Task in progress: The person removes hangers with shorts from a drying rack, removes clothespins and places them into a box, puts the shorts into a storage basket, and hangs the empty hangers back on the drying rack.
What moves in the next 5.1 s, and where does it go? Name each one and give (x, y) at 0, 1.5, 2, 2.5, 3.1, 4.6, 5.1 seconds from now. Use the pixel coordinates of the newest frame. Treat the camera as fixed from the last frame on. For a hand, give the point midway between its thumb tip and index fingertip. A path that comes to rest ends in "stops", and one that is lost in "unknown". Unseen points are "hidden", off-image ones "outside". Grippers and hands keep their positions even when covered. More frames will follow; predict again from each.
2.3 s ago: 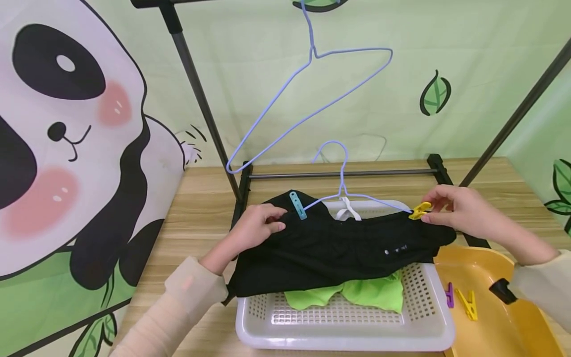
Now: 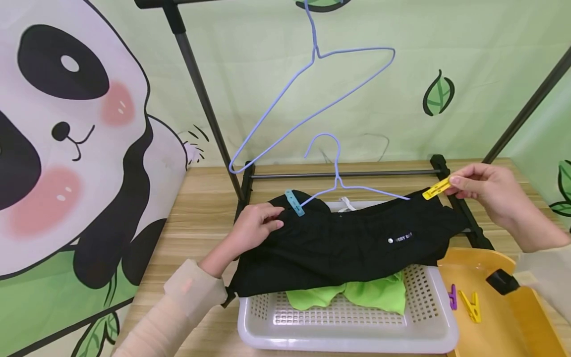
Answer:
yellow clothespin: (437, 188) (470, 195) (478, 213) (474, 245) (477, 286) (484, 301) (479, 300)
right hand: (432, 180) (462, 184) (466, 201) (455, 230) (453, 266) (454, 281) (455, 270)

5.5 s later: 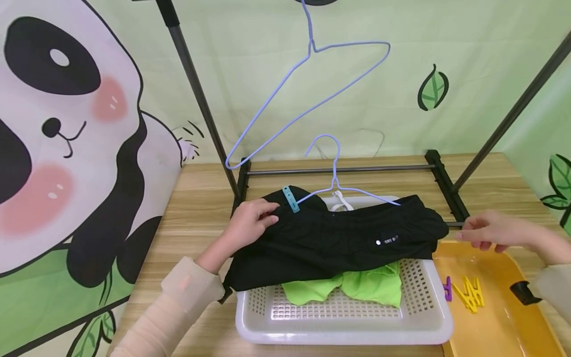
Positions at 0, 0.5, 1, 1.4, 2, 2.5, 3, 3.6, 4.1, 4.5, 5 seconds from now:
teal clothespin: (291, 199) (291, 199) (291, 199) (291, 199) (291, 199) (291, 199) (292, 201) (293, 202) (293, 201) (293, 194) (313, 191)
right hand: (443, 236) (421, 194) (379, 182) (349, 181) (315, 191) (290, 197) (284, 195) (284, 196) (286, 190) (287, 181) (305, 175)

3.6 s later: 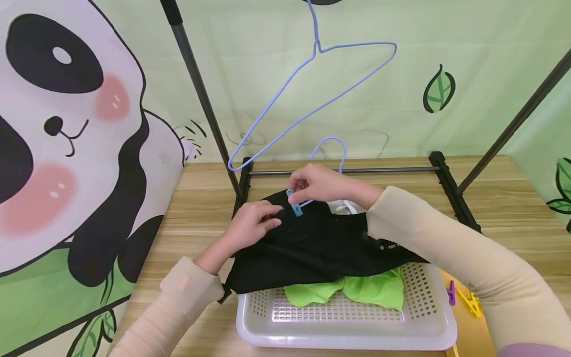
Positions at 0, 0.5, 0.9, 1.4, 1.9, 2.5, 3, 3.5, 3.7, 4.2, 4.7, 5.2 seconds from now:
teal clothespin: (295, 203) (296, 202) (296, 194) (316, 192) (367, 206) (421, 226) (462, 256) (468, 300) (472, 316) (473, 334) stops
right hand: (287, 197) (288, 191) (289, 182) (308, 176) (355, 188) (406, 208) (442, 237) (445, 277) (444, 289) (444, 305) (443, 305) (450, 288)

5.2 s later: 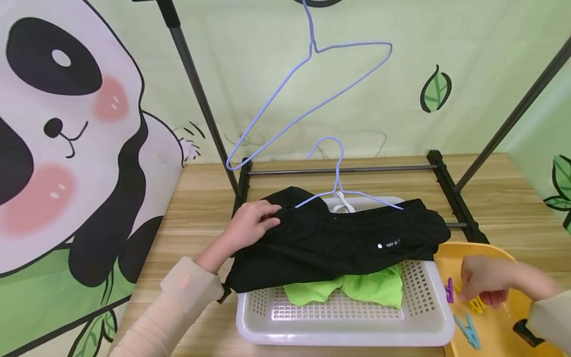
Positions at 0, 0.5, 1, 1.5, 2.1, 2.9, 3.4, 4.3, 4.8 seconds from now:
black shorts: (337, 243) (337, 244) (336, 244) (337, 243) (340, 227) (339, 212) (341, 209) (335, 226) (336, 226)
blue wire hanger: (338, 195) (338, 195) (338, 195) (339, 194) (329, 181) (312, 173) (307, 172) (306, 180) (306, 182)
left hand: (279, 212) (278, 212) (278, 213) (278, 210) (291, 190) (288, 173) (277, 171) (275, 175) (275, 178)
right hand: (446, 286) (429, 211) (394, 205) (394, 207) (394, 189) (400, 177) (422, 177) (380, 223) (407, 180)

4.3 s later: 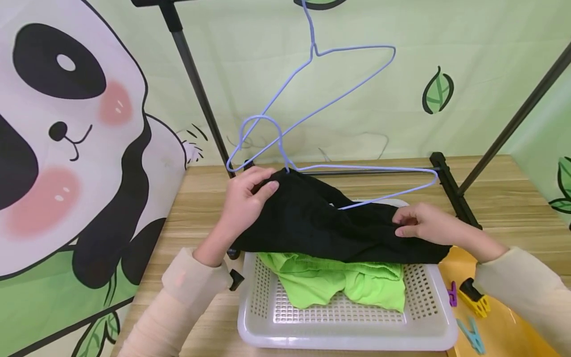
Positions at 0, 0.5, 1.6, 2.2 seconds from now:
right hand: (383, 226) (409, 182) (427, 165) (415, 175)

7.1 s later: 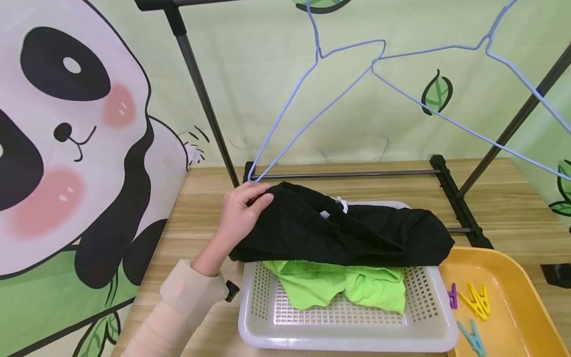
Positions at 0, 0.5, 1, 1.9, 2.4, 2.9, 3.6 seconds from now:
black shorts: (339, 233) (339, 233) (340, 234) (351, 216) (368, 192) (371, 187) (346, 255)
left hand: (271, 190) (271, 190) (273, 193) (306, 172) (341, 147) (350, 135) (271, 212)

